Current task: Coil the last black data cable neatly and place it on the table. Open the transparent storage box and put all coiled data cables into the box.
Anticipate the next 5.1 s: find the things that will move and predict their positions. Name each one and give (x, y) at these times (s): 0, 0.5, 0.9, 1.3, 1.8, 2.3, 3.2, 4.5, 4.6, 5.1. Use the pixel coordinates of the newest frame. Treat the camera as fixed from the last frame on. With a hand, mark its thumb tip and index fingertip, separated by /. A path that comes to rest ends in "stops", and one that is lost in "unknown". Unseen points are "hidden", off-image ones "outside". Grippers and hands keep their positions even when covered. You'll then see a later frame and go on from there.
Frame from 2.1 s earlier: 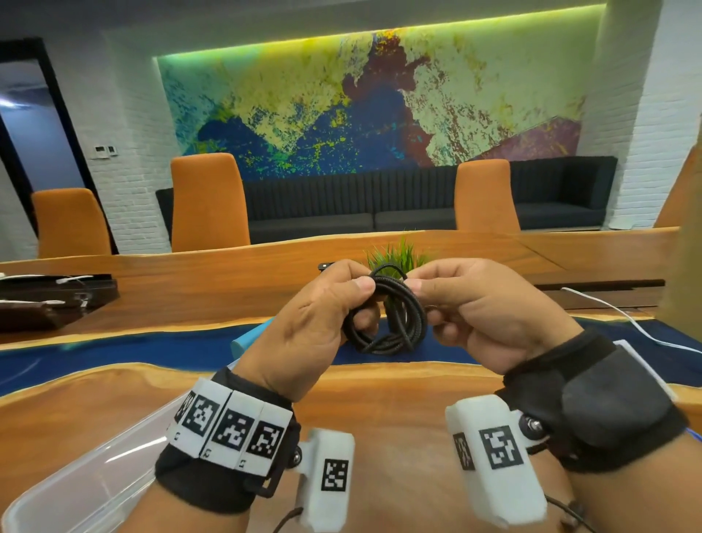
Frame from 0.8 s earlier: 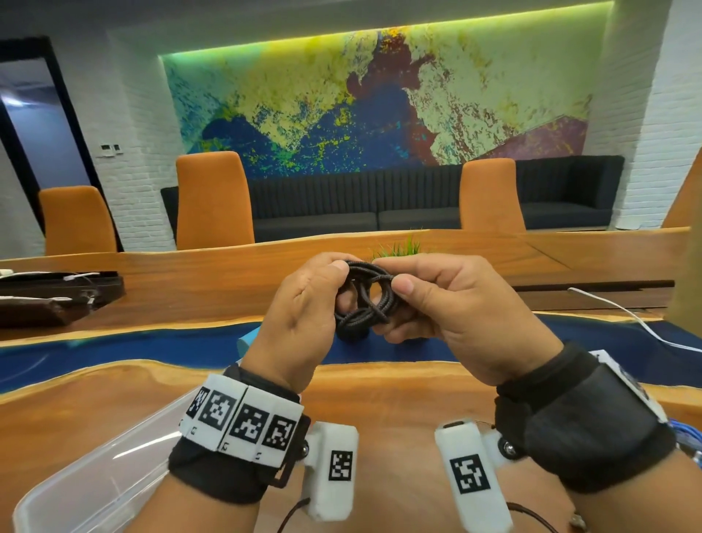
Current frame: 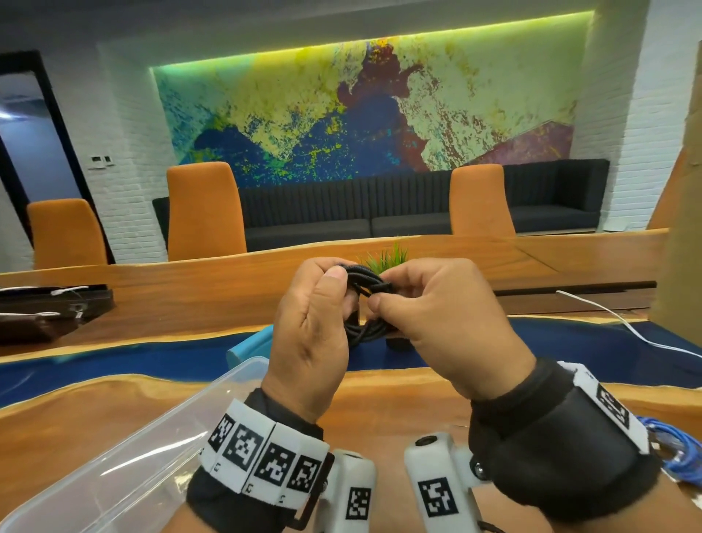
transparent storage box: (126, 473) (126, 473) (126, 473) (161, 511) (321, 531) outside (395, 532) (329, 513) (333, 502) (352, 481)
thick black coiled cable: (365, 304) (411, 341) (542, 413) (554, 444) stops
left hand: (334, 268)/(362, 277) (373, 310)/(391, 310) (315, 377)/(307, 372) (200, 473)/(181, 446) (278, 454)/(339, 429) (304, 515)/(317, 451) (307, 502)/(332, 457) (219, 404)/(241, 409) (224, 428)/(251, 425) (233, 434)/(260, 439)
right hand: (369, 299)/(365, 288) (419, 331)/(424, 341) (546, 400)/(556, 398) (509, 361)/(540, 360) (440, 471)/(421, 427) (474, 530)/(457, 453) (481, 501)/(471, 487) (412, 452)/(409, 455) (410, 447)/(406, 449) (570, 393)/(561, 394)

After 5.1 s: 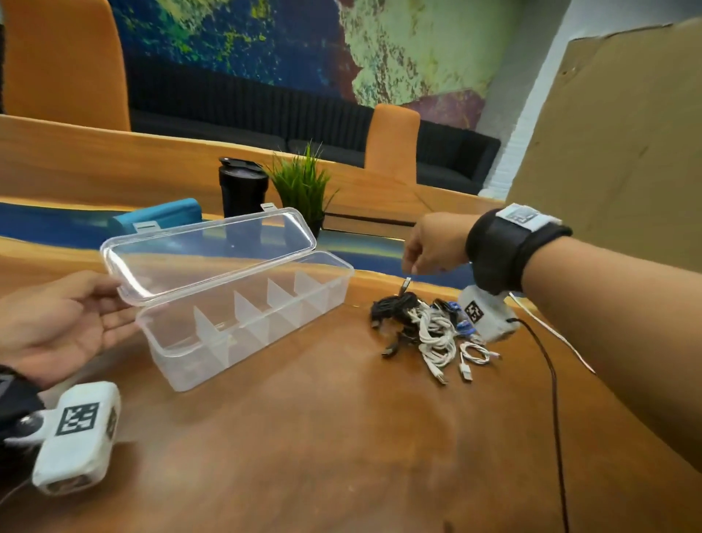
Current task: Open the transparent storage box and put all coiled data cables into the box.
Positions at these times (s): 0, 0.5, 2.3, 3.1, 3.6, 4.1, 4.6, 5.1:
transparent storage box: (241, 311) (244, 304) (234, 309) (228, 308) (235, 308) (241, 308) (222, 312) (231, 309)
thick black coiled cable: (393, 308) (368, 266) (322, 275) stops
white coiled cable: (435, 324) (435, 324) (418, 285) (301, 289) stops
black coiled USB cable: hidden hidden hidden hidden hidden (373, 240) (263, 293) (270, 312)
right hand: (412, 273)/(406, 274) (379, 272)/(380, 269) (418, 280)/(424, 278) (304, 253)/(299, 256) (442, 335)/(450, 320) (385, 240)/(382, 236) (269, 275)/(272, 278) (417, 246)/(408, 248)

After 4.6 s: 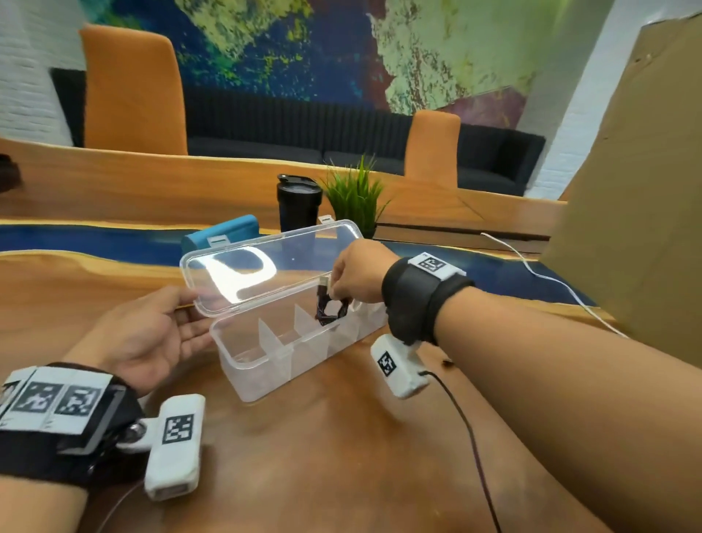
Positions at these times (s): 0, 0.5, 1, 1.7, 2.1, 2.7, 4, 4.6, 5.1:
transparent storage box: (291, 324) (299, 321) (307, 318) (271, 324) (281, 322) (294, 319) (298, 321) (307, 321) (315, 321)
black coiled USB cable: (330, 306) (339, 329) stops
off-white coiled cable: (488, 330) (488, 330) (484, 324) (286, 333) (292, 331) stops
black coiled USB cable: hidden hidden hidden hidden hidden (471, 326) (296, 325) (302, 337) (302, 337)
white coiled cable: (512, 369) (512, 369) (512, 369) (512, 369) (512, 369) (512, 369) (512, 369) (512, 369) (483, 346)
right hand: (334, 288)/(336, 290) (487, 255)/(477, 258) (506, 323)/(500, 323) (279, 311)/(276, 304) (432, 243)/(422, 246) (474, 317)/(469, 317) (304, 313)/(304, 314) (517, 314)/(514, 314) (479, 359)/(499, 365)

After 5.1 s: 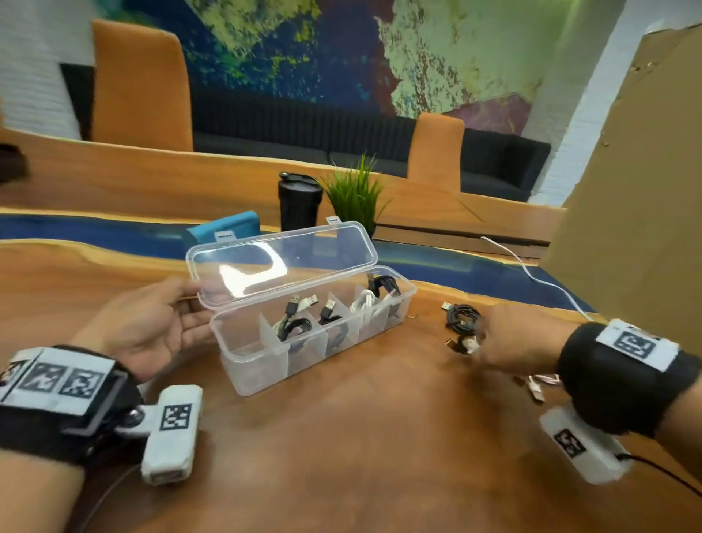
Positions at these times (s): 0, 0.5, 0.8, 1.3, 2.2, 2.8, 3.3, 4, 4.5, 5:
transparent storage box: (307, 316) (303, 316) (296, 317) (296, 322) (309, 318) (290, 318) (299, 322) (310, 318) (291, 321) (282, 323)
white coiled cable: (472, 345) (365, 273) (349, 298) (344, 302) stops
thin black coiled cable: (458, 346) (388, 365) stops
dark braided coiled cable: (463, 319) (463, 319) (463, 319) (463, 319) (457, 261) (321, 306) (327, 309) stops
blue coiled cable: (516, 331) (516, 331) (516, 331) (516, 331) (516, 331) (516, 331) (516, 331) (487, 261) (227, 321) (253, 305)
left hand: (210, 285)/(234, 287) (202, 287)/(221, 284) (203, 285)/(224, 284) (198, 288)/(225, 297) (211, 287)/(230, 286) (201, 286)/(221, 285) (201, 285)/(219, 289) (211, 287)/(232, 284) (204, 289)/(223, 286) (203, 289)/(223, 287)
right hand: (467, 358)/(486, 365) (379, 257)/(375, 264) (343, 289)/(343, 292) (451, 241)/(441, 245) (453, 252)/(456, 263) (329, 290)/(324, 286) (442, 263)/(434, 269) (490, 268)/(499, 276) (237, 315)/(241, 290) (248, 267)/(252, 280)

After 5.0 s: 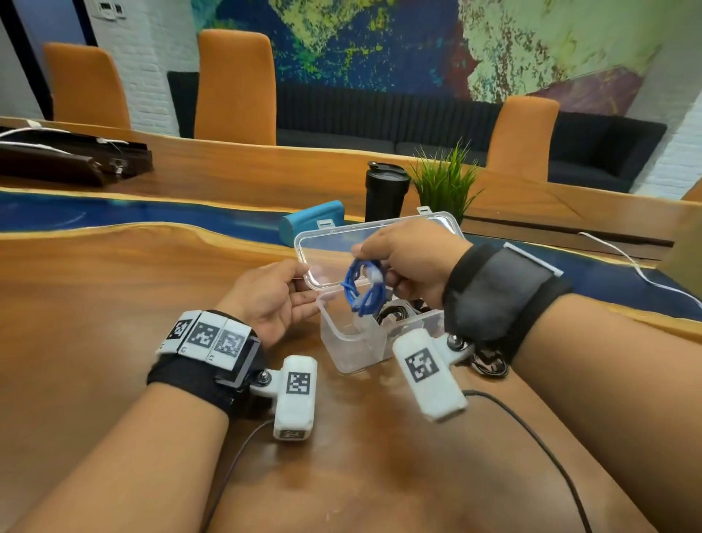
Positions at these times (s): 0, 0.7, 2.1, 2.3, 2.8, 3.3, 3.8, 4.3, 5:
transparent storage box: (378, 308) (378, 303) (389, 297) stops
thin black coiled cable: (489, 363) (489, 363) (477, 334) (390, 288) (347, 321) stops
blue coiled cable: (365, 287) (351, 328) (357, 318) stops
small thin white coiled cable: (672, 391) (672, 391) (672, 391) (672, 391) (672, 391) (592, 311) (510, 230) (467, 272) (503, 324)
right hand: (357, 250)/(358, 264) (326, 302)/(346, 296) (468, 322)/(455, 330) (380, 268)/(378, 275) unknown

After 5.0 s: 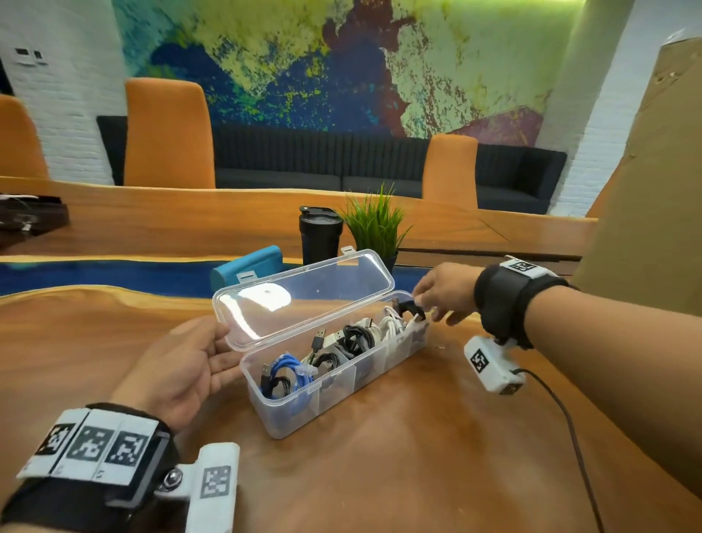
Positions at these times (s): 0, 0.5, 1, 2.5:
transparent storage box: (327, 349) (355, 356) (392, 353) (400, 380)
left hand: (229, 326)/(248, 322) (267, 291)/(266, 277) (298, 287)/(317, 278) (329, 382)/(320, 365)
right hand: (419, 301)/(413, 301) (478, 324)/(481, 331) (462, 286)/(448, 282) (481, 387)/(471, 365)

